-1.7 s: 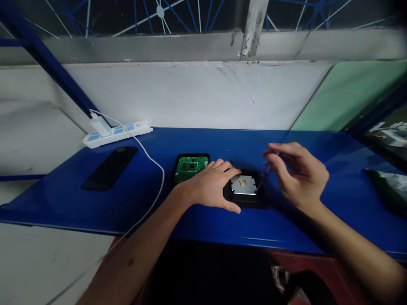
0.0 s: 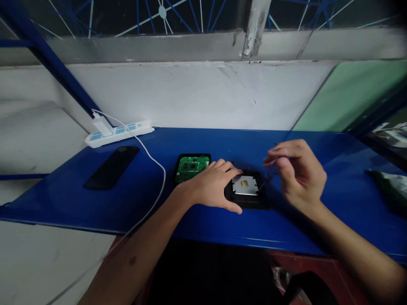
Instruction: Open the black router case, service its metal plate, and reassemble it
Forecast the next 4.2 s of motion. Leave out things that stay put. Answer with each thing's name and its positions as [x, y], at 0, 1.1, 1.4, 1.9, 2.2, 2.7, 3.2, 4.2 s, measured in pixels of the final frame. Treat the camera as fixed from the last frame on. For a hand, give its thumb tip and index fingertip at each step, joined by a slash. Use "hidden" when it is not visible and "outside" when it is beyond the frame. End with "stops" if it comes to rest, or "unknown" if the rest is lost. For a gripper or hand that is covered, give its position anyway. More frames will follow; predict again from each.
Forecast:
small purple-handled screwdriver: [269, 175] [275, 170] [267, 156] [259, 155] [262, 153] [260, 155] [253, 153] [242, 165]
left hand: [242, 216]/[243, 174] [242, 216]/[244, 174] [241, 218]/[243, 174] [248, 197]/[242, 170] [246, 192]/[242, 167] [246, 189]/[243, 166] [243, 216]/[236, 173] [245, 217]/[237, 177]
right hand: [278, 159]/[269, 155] [280, 152]/[283, 141] [272, 148]/[283, 143] [263, 148]/[272, 145] [268, 145]/[278, 143] [268, 145]/[275, 144] [250, 142]/[257, 129] [241, 158]/[245, 145]

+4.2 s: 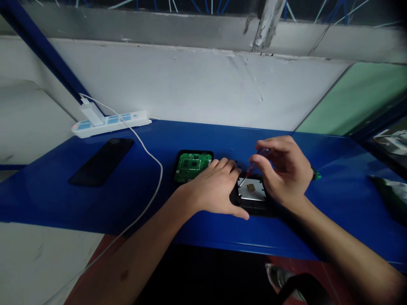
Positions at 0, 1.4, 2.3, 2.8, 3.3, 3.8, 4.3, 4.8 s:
right hand: [250, 158]/[258, 144] [248, 161]/[253, 145] [255, 161]/[254, 147] [251, 165]/[248, 153] [260, 161]/[258, 149] [258, 161]/[257, 149] [254, 166]/[251, 154] [260, 163]/[258, 148]

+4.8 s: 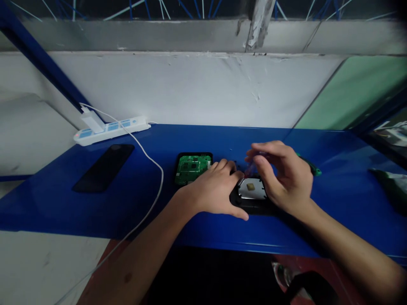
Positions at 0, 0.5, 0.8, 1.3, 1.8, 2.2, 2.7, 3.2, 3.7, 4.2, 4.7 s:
right hand: [258, 162]/[254, 147] [253, 165]/[252, 157] [268, 162]/[252, 153] [252, 165]/[252, 156] [256, 165]/[252, 155] [265, 161]/[253, 150] [248, 167]/[248, 155] [259, 165]/[251, 154] [270, 162]/[254, 152] [251, 164]/[251, 152] [252, 167]/[253, 162]

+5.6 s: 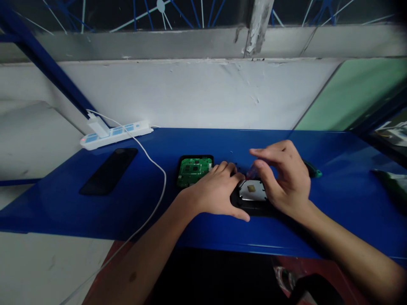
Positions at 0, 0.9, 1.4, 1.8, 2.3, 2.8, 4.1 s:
small purple-handled screwdriver: [252, 171] [251, 172] [250, 172] [249, 172] [250, 172] [249, 172] [265, 151]
right hand: [255, 163]/[250, 152] [258, 161]/[253, 151] [255, 167]/[250, 156] [254, 167]/[248, 155] [256, 162]/[249, 149] [250, 171]/[249, 160] [275, 141]/[278, 129]

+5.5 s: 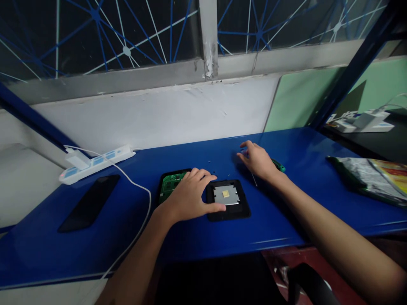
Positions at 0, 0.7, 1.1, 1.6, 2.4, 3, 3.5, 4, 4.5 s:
small purple-handled screwdriver: [249, 166] [239, 161] [239, 161] [239, 161] hidden hidden hidden hidden hidden
silver metal plate with yellow pad: [226, 196] [226, 196] [224, 195] [226, 194] [224, 182] [223, 178] [221, 176] [222, 176] [220, 180]
left hand: [227, 209]/[219, 181] [228, 231]/[220, 185] [227, 230]/[220, 188] [226, 231]/[220, 189] [223, 196]/[219, 175] [223, 189]/[217, 170] [222, 187]/[216, 167] [220, 187]/[216, 168] [228, 191]/[222, 172]
right hand: [239, 153]/[241, 147] [231, 156]/[233, 148] [229, 209]/[227, 185] [231, 207]/[228, 189] [229, 195]/[225, 173] [230, 193]/[224, 165] [231, 187]/[226, 165] [231, 187]/[226, 165] [227, 198]/[221, 169]

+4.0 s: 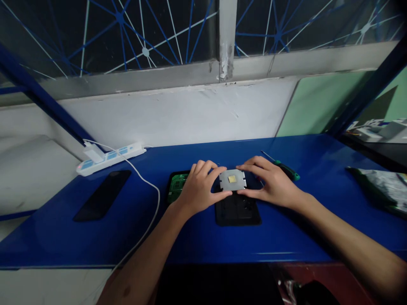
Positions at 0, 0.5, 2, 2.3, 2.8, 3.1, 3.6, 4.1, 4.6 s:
left hand: [230, 191]/[226, 170] [238, 195]/[232, 175] [230, 188]/[226, 169] [230, 188]/[226, 169] [229, 189]/[226, 170] [229, 190]/[226, 171] [239, 195]/[233, 175] [247, 201]/[236, 171] [234, 192]/[230, 171]
right hand: [242, 192]/[237, 169] [238, 203]/[233, 172] [240, 189]/[239, 168] [240, 189]/[239, 168] [239, 189]/[238, 168] [239, 192]/[238, 170] [236, 206]/[233, 170] [235, 198]/[233, 173] [240, 191]/[240, 172]

